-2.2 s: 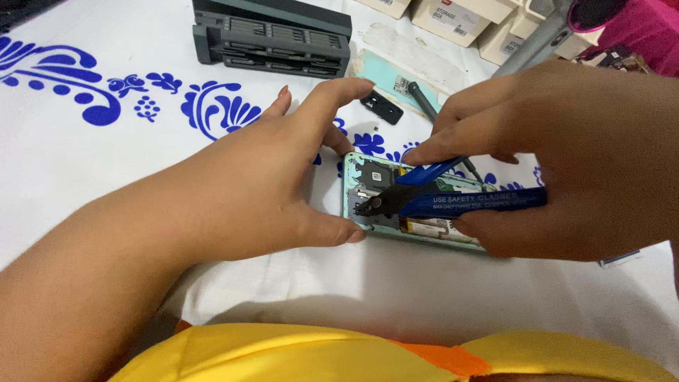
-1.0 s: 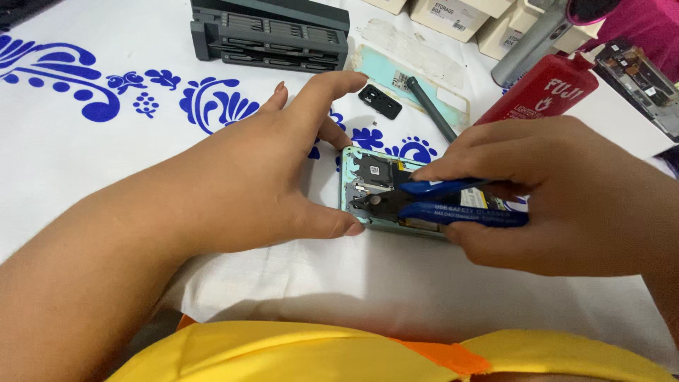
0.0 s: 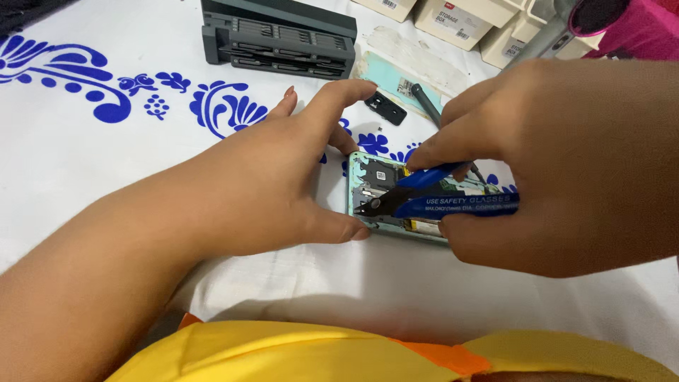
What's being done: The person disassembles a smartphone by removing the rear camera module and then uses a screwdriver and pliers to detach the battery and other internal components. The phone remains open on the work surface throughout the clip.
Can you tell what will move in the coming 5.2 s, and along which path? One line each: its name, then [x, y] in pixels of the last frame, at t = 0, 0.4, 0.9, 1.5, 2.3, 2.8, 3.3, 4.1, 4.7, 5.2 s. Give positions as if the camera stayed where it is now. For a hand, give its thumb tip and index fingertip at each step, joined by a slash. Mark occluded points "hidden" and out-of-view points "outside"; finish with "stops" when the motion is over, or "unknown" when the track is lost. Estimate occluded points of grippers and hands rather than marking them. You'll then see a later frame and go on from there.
blue-handled cutting pliers: [430, 195] [425, 209] [436, 224] [470, 158] [526, 144] [553, 194] [546, 217] [546, 217] hidden hidden
dark gray precision screwdriver: [431, 110] [431, 110] [431, 110] [431, 110] [431, 110] [431, 110] [457, 135] [591, 120] hidden hidden
left hand: [354, 237]/[373, 88] [353, 238]/[368, 91] [355, 235]/[371, 90] [359, 236]/[375, 102] [361, 245]/[376, 104] [357, 245]/[376, 97] [356, 245]/[379, 99] [363, 246]/[377, 107] [362, 249]/[376, 106] [370, 253]/[380, 106]
right hand: [469, 231]/[438, 176] [459, 251]/[444, 195] [454, 264]/[434, 210] [454, 184]/[460, 156] [498, 184]/[519, 122] [528, 219]/[547, 179] [452, 158]/[464, 149] [542, 118]/[533, 110] [466, 185]/[599, 49] [463, 194]/[621, 27]

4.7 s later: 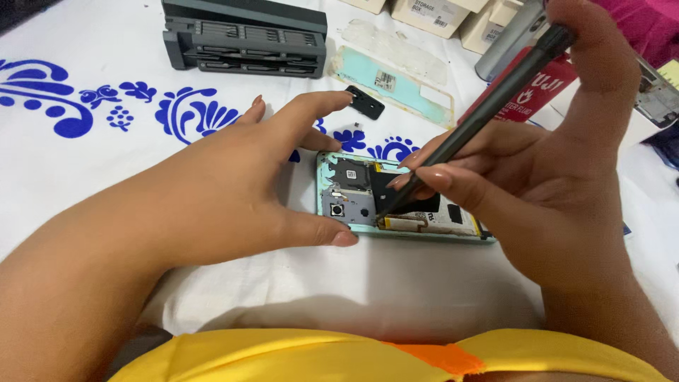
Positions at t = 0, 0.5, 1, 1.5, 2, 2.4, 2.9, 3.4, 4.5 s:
dark gray precision screwdriver: [474, 121] hidden hidden hidden [532, 114] hidden [514, 119] [512, 118] hidden
left hand: [340, 246]/[346, 98] [347, 250]/[348, 98] [347, 248]/[346, 100] [346, 246]/[346, 97] [343, 245]/[340, 100] [345, 246]/[345, 99] [344, 250]/[347, 100] [347, 251]/[349, 103] [345, 249]/[352, 111]
right hand: [439, 173]/[559, 19] [434, 183]/outside [428, 195]/[584, 25] [430, 192]/[567, 33] [428, 180]/[555, 30] [419, 172]/[552, 7] [438, 175]/[574, 18] [430, 193]/[562, 44] [438, 177]/[562, 29]

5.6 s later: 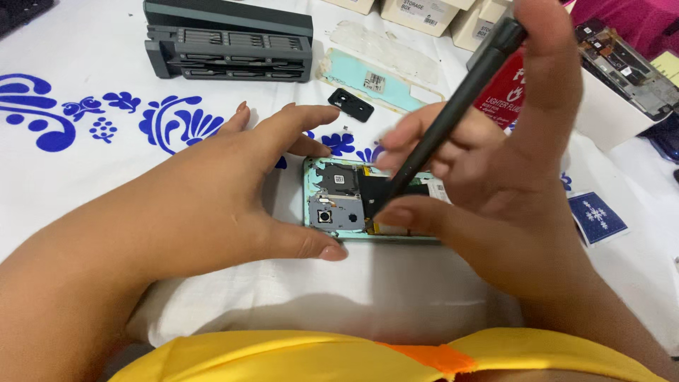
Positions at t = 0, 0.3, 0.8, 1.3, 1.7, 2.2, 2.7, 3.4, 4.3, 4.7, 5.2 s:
blue-handled cutting pliers: hidden hidden hidden hidden hidden hidden hidden hidden hidden [484, 158] [498, 171]
dark gray precision screwdriver: hidden hidden hidden hidden hidden hidden hidden hidden [428, 86] [475, 65] [456, 143]
right hand: [387, 200]/[525, 6] [417, 182]/[537, 15] [428, 154]/[547, 25] [415, 150]/[541, 2] [397, 152]/outside [386, 150]/outside [397, 146]/outside [403, 138]/outside [425, 137]/outside [467, 101]/outside [447, 157]/[449, 138]

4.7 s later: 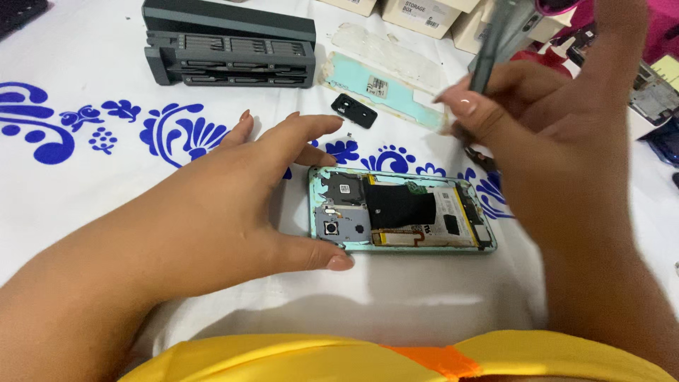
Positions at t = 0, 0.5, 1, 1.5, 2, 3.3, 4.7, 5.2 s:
blue-handled cutting pliers: [485, 164] [498, 176] [507, 184] [562, 162] [446, 221] [446, 237] stops
dark gray precision screwdriver: [480, 80] [456, 152] [430, 157] stops
left hand: [340, 267]/[337, 128] [335, 258]/[338, 118] [333, 263]/[335, 110] [331, 260]/[337, 107] [328, 263]/[331, 115] [331, 276]/[357, 258] [328, 266]/[355, 253] [326, 265]/[353, 254]
right hand: [468, 108]/outside [447, 162]/[449, 143] [519, 199]/[523, 184] [566, 182]/[571, 170] [455, 253]/[460, 234] [451, 269]/[422, 219] [451, 268]/[422, 220] [458, 265]/[424, 218]

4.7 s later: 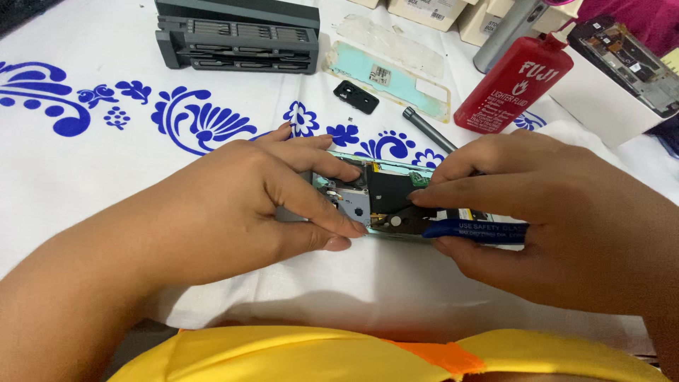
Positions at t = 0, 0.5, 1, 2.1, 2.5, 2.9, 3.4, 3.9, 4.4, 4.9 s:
blue-handled cutting pliers: [446, 222] [445, 220] [437, 228] [439, 226] [439, 225] [440, 223] [433, 210] [431, 215] [431, 232] [442, 224]
right hand: [454, 253]/[426, 204] [461, 250]/[428, 203] [444, 259]/[416, 210] [451, 253]/[416, 214] [446, 253]/[416, 214] [458, 250]/[421, 207] [454, 236]/[403, 209] [449, 236]/[403, 214] [435, 257]/[407, 214] [444, 261]/[415, 204]

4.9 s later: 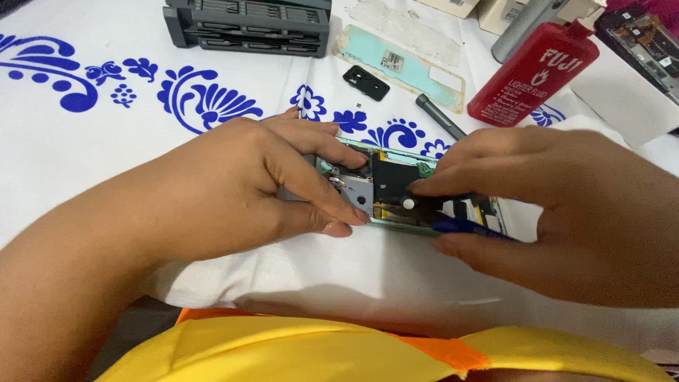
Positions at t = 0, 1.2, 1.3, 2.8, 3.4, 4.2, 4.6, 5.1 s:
blue-handled cutting pliers: [451, 216] [443, 219] [442, 219] [529, 192] [529, 192] [516, 173] [448, 187] [448, 189]
left hand: [329, 232]/[356, 222] [343, 233]/[347, 149] [345, 232]/[347, 146] [333, 233]/[369, 222] [334, 232]/[375, 221] [323, 224]/[368, 219] stops
right hand: [452, 254]/[424, 195] [451, 249]/[429, 197] [448, 251]/[427, 198] [507, 157]/[504, 141] [491, 148]/[496, 130] [514, 203]/[504, 150] [471, 227]/[445, 170] [471, 228]/[444, 170]

